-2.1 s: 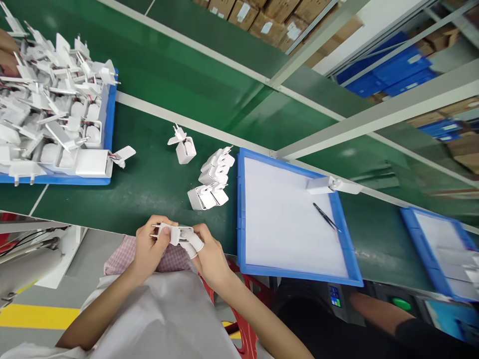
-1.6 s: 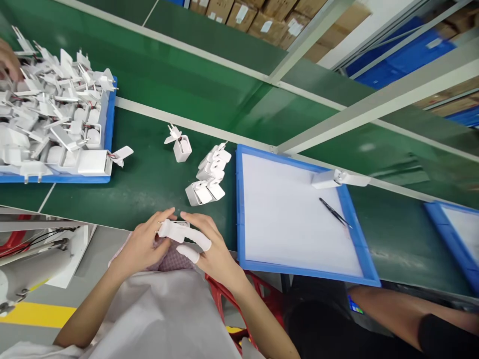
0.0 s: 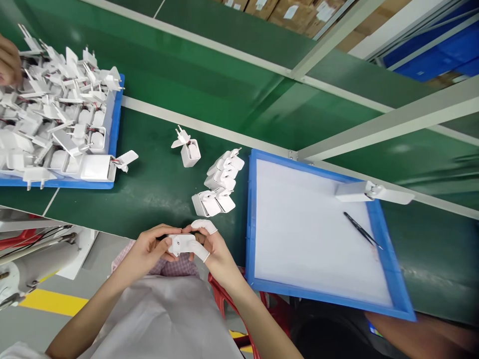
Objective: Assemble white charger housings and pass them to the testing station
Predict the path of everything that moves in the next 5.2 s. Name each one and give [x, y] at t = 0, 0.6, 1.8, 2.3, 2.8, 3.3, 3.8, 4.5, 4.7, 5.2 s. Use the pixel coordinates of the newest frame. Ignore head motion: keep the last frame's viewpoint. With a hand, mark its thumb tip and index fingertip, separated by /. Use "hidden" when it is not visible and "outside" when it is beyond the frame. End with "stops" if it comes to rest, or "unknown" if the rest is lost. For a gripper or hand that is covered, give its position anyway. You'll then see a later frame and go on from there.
white charger housing with plug cap: [182, 244] [180, 244] [180, 246] [176, 241] outside outside outside [474, 266] stops
white charger housing with plug cap: [204, 204] [204, 204] [204, 204] [204, 204] [204, 204] [204, 204] [198, 224] [191, 245] stops
left hand: [174, 237]/[184, 236] [173, 239]/[172, 232] [174, 244]/[169, 229] [176, 242]/[163, 218] unknown
right hand: [188, 241]/[190, 230] [190, 246]/[183, 242] [186, 258]/[172, 253] [187, 249]/[175, 241] outside outside outside [200, 254]/[197, 241] [202, 253]/[198, 242] [203, 249]/[196, 240]

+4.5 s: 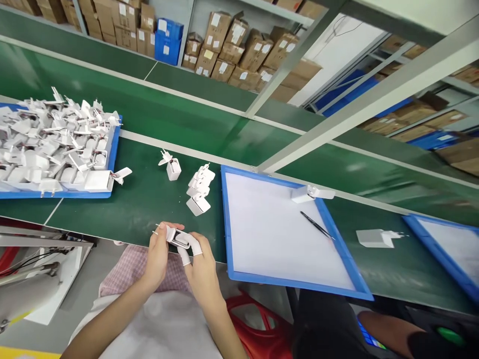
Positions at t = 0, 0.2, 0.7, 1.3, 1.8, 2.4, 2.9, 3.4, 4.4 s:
left hand: [163, 222]/[176, 230] [167, 226]/[177, 233] [165, 227]/[176, 233] [167, 226]/[177, 233] [167, 226]/[177, 232] [168, 227]/[177, 233] [184, 230]/[182, 227] [190, 242]/[187, 224] [180, 230]/[183, 230]
right hand: [186, 246]/[183, 235] [187, 246]/[183, 237] [189, 244]/[182, 234] [190, 246]/[180, 235] [193, 249]/[182, 235] [193, 243]/[189, 231] [193, 243]/[197, 225] [190, 238]/[192, 227] [192, 231]/[192, 224]

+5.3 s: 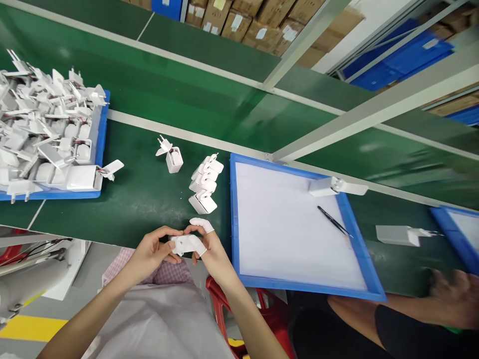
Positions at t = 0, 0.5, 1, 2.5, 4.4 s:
white charger housing with plug cap: [185, 244] [184, 240] [183, 238] [182, 240] [423, 222]
right hand: [187, 236]/[189, 223] [189, 237]/[187, 227] [195, 259]/[182, 248] [189, 245]/[194, 232] [456, 223]/[456, 226]

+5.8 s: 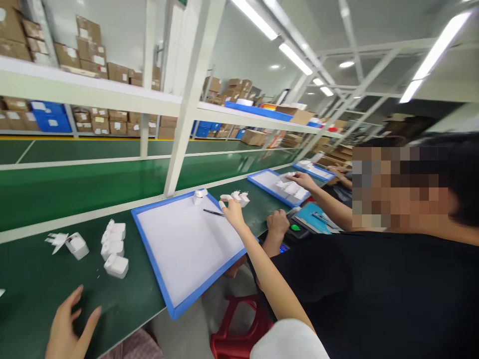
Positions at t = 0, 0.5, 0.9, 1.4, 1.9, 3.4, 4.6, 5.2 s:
white charger housing with plug cap: [117, 266] [119, 267] [103, 333] [100, 331] [104, 333] [114, 333] [104, 338] [104, 337]
right hand: [223, 203]/[222, 200] [143, 287]/[138, 281] [85, 342]/[87, 327] [96, 305]/[99, 322] [102, 348]/[93, 338] [106, 355]/[112, 340] [103, 323]/[101, 318] [108, 326]/[106, 320]

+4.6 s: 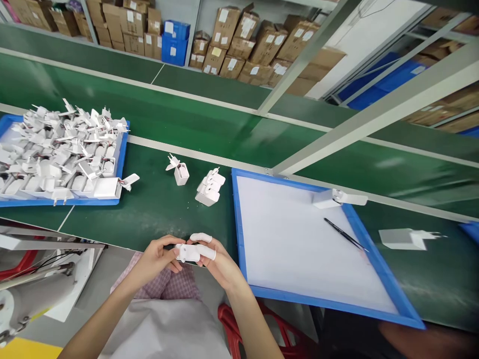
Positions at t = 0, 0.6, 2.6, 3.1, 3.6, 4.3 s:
white charger housing with plug cap: [189, 253] [188, 251] [181, 238] [243, 266] [326, 339] [292, 309]
right hand: [196, 246]/[191, 240] [193, 248]/[193, 243] [175, 251]/[179, 233] [266, 279]/[265, 255] [328, 303]/[307, 287] [309, 288]/[296, 271]

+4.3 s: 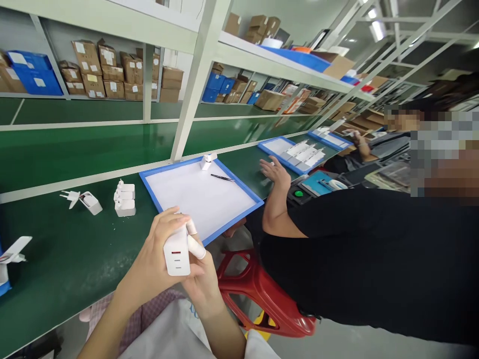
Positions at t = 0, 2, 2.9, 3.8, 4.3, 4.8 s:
white charger housing with plug cap: [177, 252] [132, 286] [151, 258] [246, 163] [249, 167] [251, 167]
left hand: [192, 259]/[182, 217] [139, 308]/[138, 261] [153, 270]/[146, 237] [124, 268]/[121, 248] unknown

